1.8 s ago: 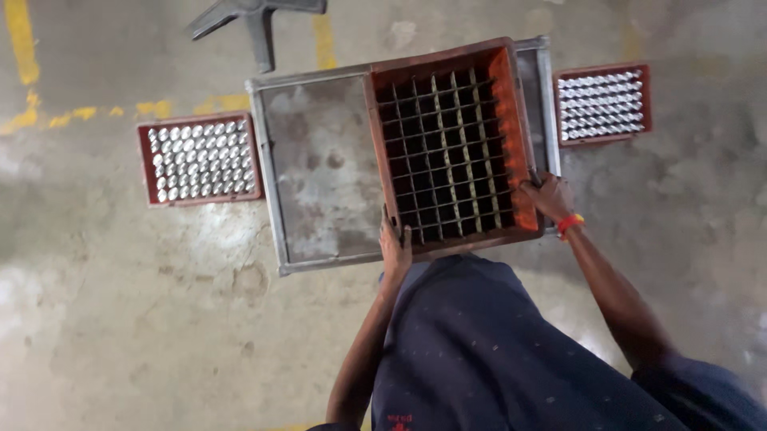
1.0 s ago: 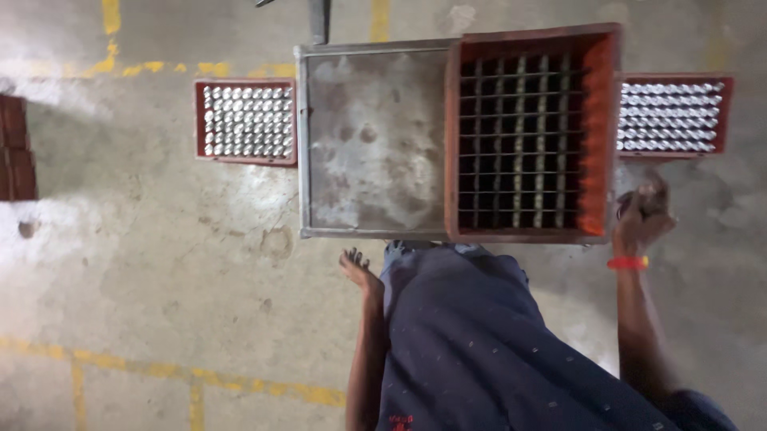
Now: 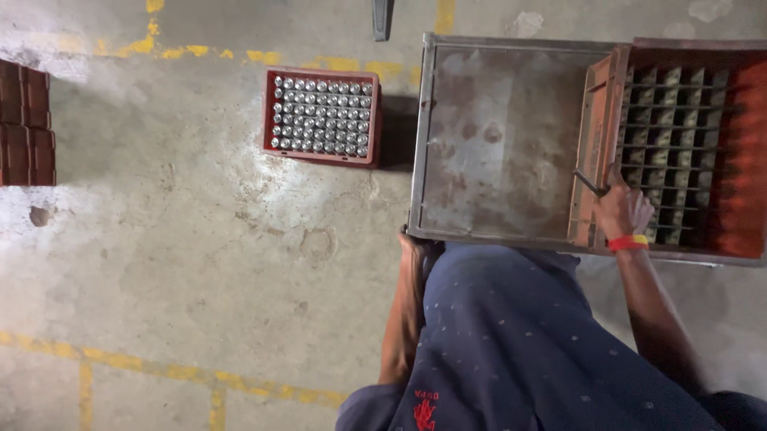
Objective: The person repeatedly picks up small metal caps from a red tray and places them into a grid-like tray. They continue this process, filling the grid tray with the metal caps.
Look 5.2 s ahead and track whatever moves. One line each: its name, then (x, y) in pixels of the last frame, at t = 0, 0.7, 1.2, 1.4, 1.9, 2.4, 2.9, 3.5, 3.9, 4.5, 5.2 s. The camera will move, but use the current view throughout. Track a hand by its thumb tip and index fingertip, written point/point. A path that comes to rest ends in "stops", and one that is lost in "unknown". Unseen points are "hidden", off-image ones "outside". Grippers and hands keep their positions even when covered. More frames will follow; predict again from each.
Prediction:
red crate full of metal caps: (321, 116) (321, 116) (321, 116) (321, 116) (321, 116) (330, 121) (315, 152) (308, 212) (373, 214) (496, 176) (514, 156)
metal gauge tool with long rod: (593, 187) (592, 181) (631, 176) (552, 200) (372, 188) (392, 135) hidden hidden hidden hidden hidden
left hand: (401, 209)/(425, 197) (368, 243)/(363, 252) (353, 313)/(356, 323) (329, 296)/(329, 303) (276, 186)/(273, 189) (290, 123)/(287, 125) (270, 158)/(272, 162) (236, 184)/(241, 184) (296, 167)/(298, 159) (508, 87)/(480, 80) (559, 68)/(547, 32)
right hand: (596, 193)/(612, 169) (594, 182)/(610, 164) (610, 168)/(613, 175) (534, 181)/(522, 191) (363, 165)/(366, 173) (370, 133)/(386, 136) (362, 157)/(383, 161) (382, 255)/(392, 257) (447, 263)/(454, 260) (496, 268)/(492, 272) (496, 244)/(490, 250)

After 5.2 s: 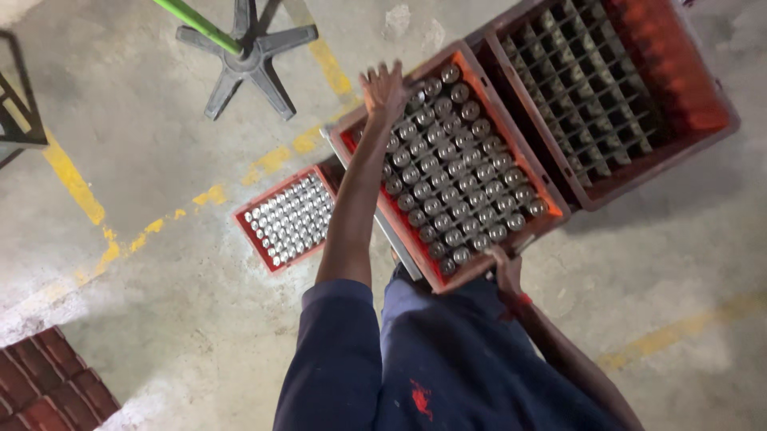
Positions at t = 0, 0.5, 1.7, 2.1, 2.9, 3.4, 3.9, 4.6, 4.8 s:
red crate with grid dividers: (603, 90) (603, 90) (561, 78) (562, 76) (560, 77) (563, 78) (579, 80) stops
red crate full of metal caps: (449, 170) (431, 166) (423, 168) (426, 169) (430, 171) (431, 170) (437, 167) stops
metal gauge tool with long rod: hidden hidden (640, 49) (643, 53) (640, 51) (639, 56) (640, 127) (603, 167) (602, 151)
cylindrical metal cap: hidden (529, 215) (529, 215) (529, 215) (529, 215) (529, 215) (529, 215) (533, 217) (540, 195)
left hand: (433, 79)/(403, 56) (397, 245)/(375, 247) (392, 236)/(377, 250) (390, 236)/(377, 250) (388, 231)/(376, 247) (387, 233)/(371, 245) (489, 217)/(485, 200) (520, 221)/(511, 203) (547, 196)/(527, 189)
right hand: (488, 242)/(487, 248) (671, 113)/(670, 108) (613, 79)/(614, 67) (612, 80)/(619, 68) (616, 81)/(615, 65) (618, 73)/(620, 60) (634, 97)/(624, 111) (584, 166)/(574, 169) (581, 150)/(573, 149)

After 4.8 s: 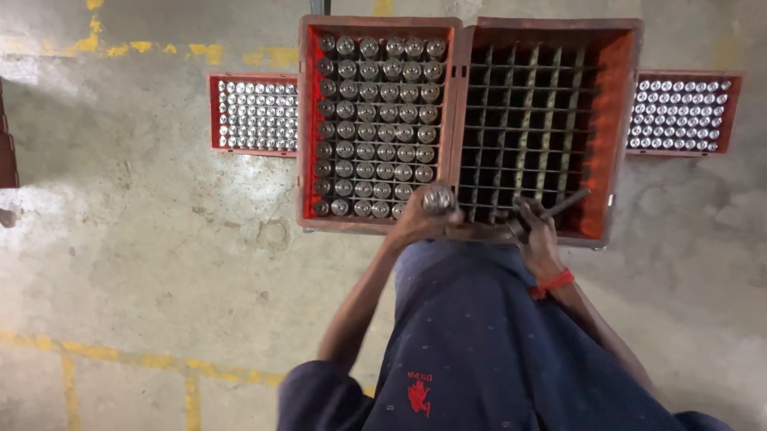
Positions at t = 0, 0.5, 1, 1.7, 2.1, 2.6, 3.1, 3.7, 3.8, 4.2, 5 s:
metal gauge tool with long rod: (537, 215) (535, 187) (554, 185) (531, 206) (526, 204) (524, 198) (549, 192) (525, 208) (526, 210) (533, 202) (569, 188)
cylindrical metal cap: (439, 200) (501, 213) (464, 217) stops
cylindrical metal cap: (422, 194) (422, 194) (422, 194) (421, 193) (444, 186) (502, 220) (476, 216) (484, 215) stops
cylindrical metal cap: (424, 174) (424, 174) (424, 174) (424, 174) (424, 174) (424, 174) (424, 174) (422, 171) (421, 173) (460, 192) (500, 218)
left hand: (458, 216)/(449, 202) (505, 220)/(497, 197) (467, 229)/(463, 209) (420, 204)/(415, 184) (459, 194)/(448, 187) (503, 227)/(493, 208) (472, 227)/(477, 212) (419, 184)/(416, 164) (422, 183)/(413, 165) (472, 200)/(460, 180) (497, 228)/(496, 210)
right hand: (522, 204)/(517, 199) (513, 176)/(516, 169) (536, 174)/(534, 167) (523, 191)/(511, 201) (511, 193)/(504, 188) (502, 188)/(501, 182) (534, 182)/(534, 175) (523, 191)/(511, 199) (517, 197)/(507, 199) (518, 189)/(517, 182) (552, 178)/(550, 171)

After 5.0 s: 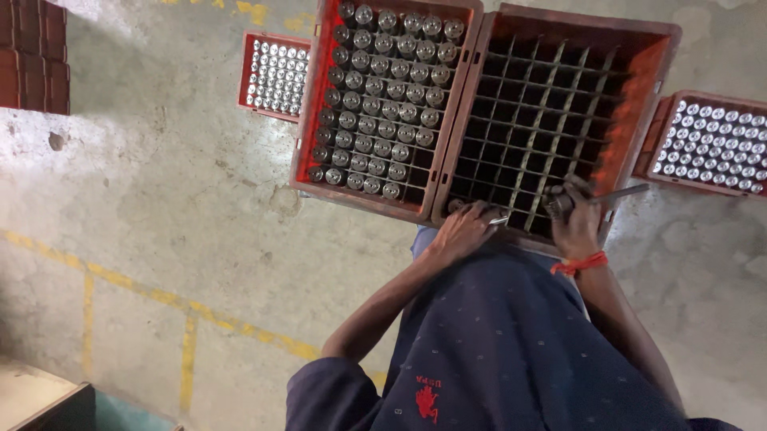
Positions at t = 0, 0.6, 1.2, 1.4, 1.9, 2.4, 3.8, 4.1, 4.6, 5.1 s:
metal gauge tool with long rod: (578, 201) (555, 217) (540, 209) (535, 202) (582, 207) (584, 230) (546, 210) (594, 214) (586, 237) (560, 235)
cylindrical metal cap: (424, 138) (427, 138) (458, 191) (494, 217) (515, 224) (525, 220) stops
cylindrical metal cap: (429, 117) (429, 117) (429, 117) (429, 117) (429, 117) (429, 117) (511, 227) (533, 230) (546, 227) (546, 227)
cylindrical metal cap: (435, 97) (435, 97) (435, 97) (435, 97) (435, 97) (435, 97) (435, 97) (435, 97) (435, 97) (417, 108)
left hand: (494, 229)/(497, 210) (426, 149)/(424, 123) (476, 198)/(467, 185) (499, 229)/(495, 210) (514, 240)/(511, 216) (458, 182)/(463, 174) (517, 240)/(512, 222) (523, 242)/(531, 222) (442, 131)/(441, 121) (438, 117)/(425, 94)
right hand: (561, 188)/(562, 180) (548, 203)/(550, 197) (521, 194)/(522, 187) (520, 183)/(524, 177) (568, 192)/(569, 184) (573, 216)/(575, 209) (527, 197)/(526, 189) (582, 198)/(584, 190) (569, 224)/(572, 213) (541, 221)/(542, 210)

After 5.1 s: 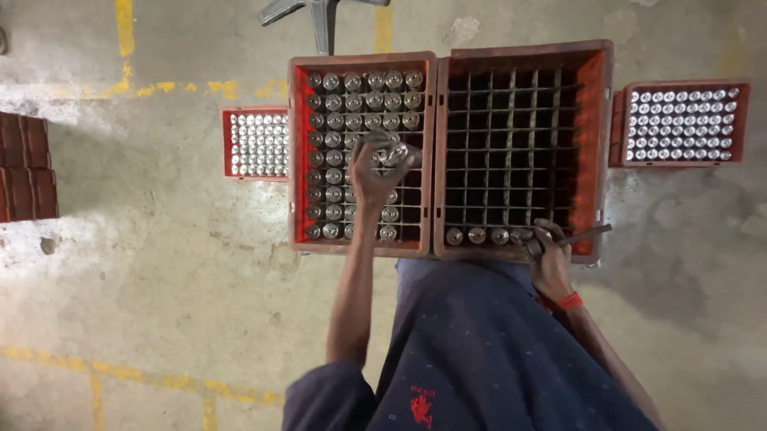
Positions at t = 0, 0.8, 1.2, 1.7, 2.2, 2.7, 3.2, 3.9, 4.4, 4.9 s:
metal gauge tool with long rod: (555, 242) (532, 222) (603, 214) (583, 239) (550, 239) (514, 217) (540, 200) (543, 236) (543, 243) (518, 219)
cylindrical metal cap: (394, 154) (510, 245) (554, 246) (557, 244) (560, 242) stops
cylindrical metal cap: (410, 121) (410, 121) (410, 121) (410, 121) (395, 147) (484, 238) (459, 233) (454, 216) stops
cylindrical metal cap: (411, 101) (411, 101) (411, 101) (411, 101) (411, 101) (411, 101) (411, 101) (411, 101) (411, 146) (487, 240)
left hand: (415, 158)/(398, 141) (517, 260)/(509, 238) (526, 257)/(534, 244) (406, 135)/(395, 114) (421, 147)/(403, 132) (491, 246)/(485, 228) (469, 243)/(455, 220) (407, 114)/(401, 86) (420, 139)/(413, 132) (493, 248)/(485, 231)
right hand: (533, 232)/(531, 222) (513, 212)/(510, 207) (591, 201)/(590, 192) (571, 224)/(573, 218) (534, 228)/(533, 219) (495, 205)/(492, 199) (523, 189)/(520, 183) (532, 224)/(530, 217) (528, 235)/(528, 224) (498, 208)/(496, 202)

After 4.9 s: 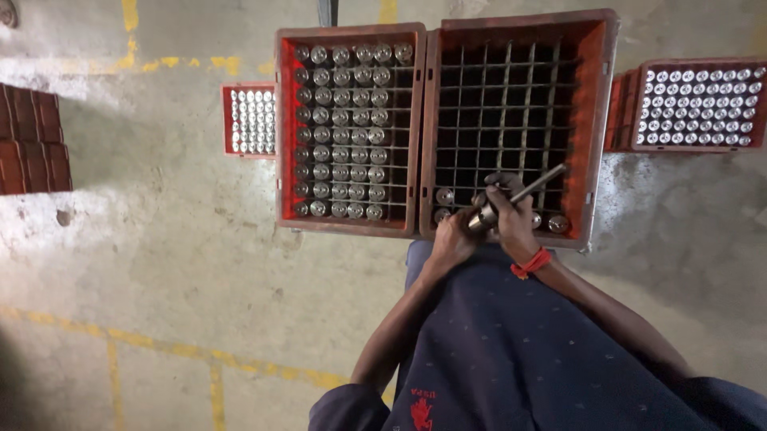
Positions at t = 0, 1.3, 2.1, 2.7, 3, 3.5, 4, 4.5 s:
metal gauge tool with long rod: (511, 201) (494, 250) (495, 202) (570, 163) (557, 177) (578, 194) (549, 214) (529, 202)
cylindrical metal cap: (478, 221) (457, 197) stops
cylindrical metal cap: (404, 53) (412, 54) (454, 222) (488, 195) (487, 189) (487, 196) stops
cylindrical metal cap: (374, 212) (374, 212) (374, 212) (374, 212) (374, 212) (373, 202) (372, 192) (496, 222)
left hand: (487, 230)/(480, 212) (418, 66)/(412, 45) (469, 235)/(470, 212) (497, 204)/(497, 184) (494, 193)/(500, 173) (411, 184)/(407, 171) (396, 197)/(374, 173) (500, 229)/(495, 213)
right hand: (490, 189)/(489, 182) (515, 230)/(499, 233) (481, 188)/(483, 182) (546, 167)/(545, 150) (550, 159)/(549, 154) (581, 168)/(568, 174) (536, 194)/(528, 195) (509, 185)/(510, 178)

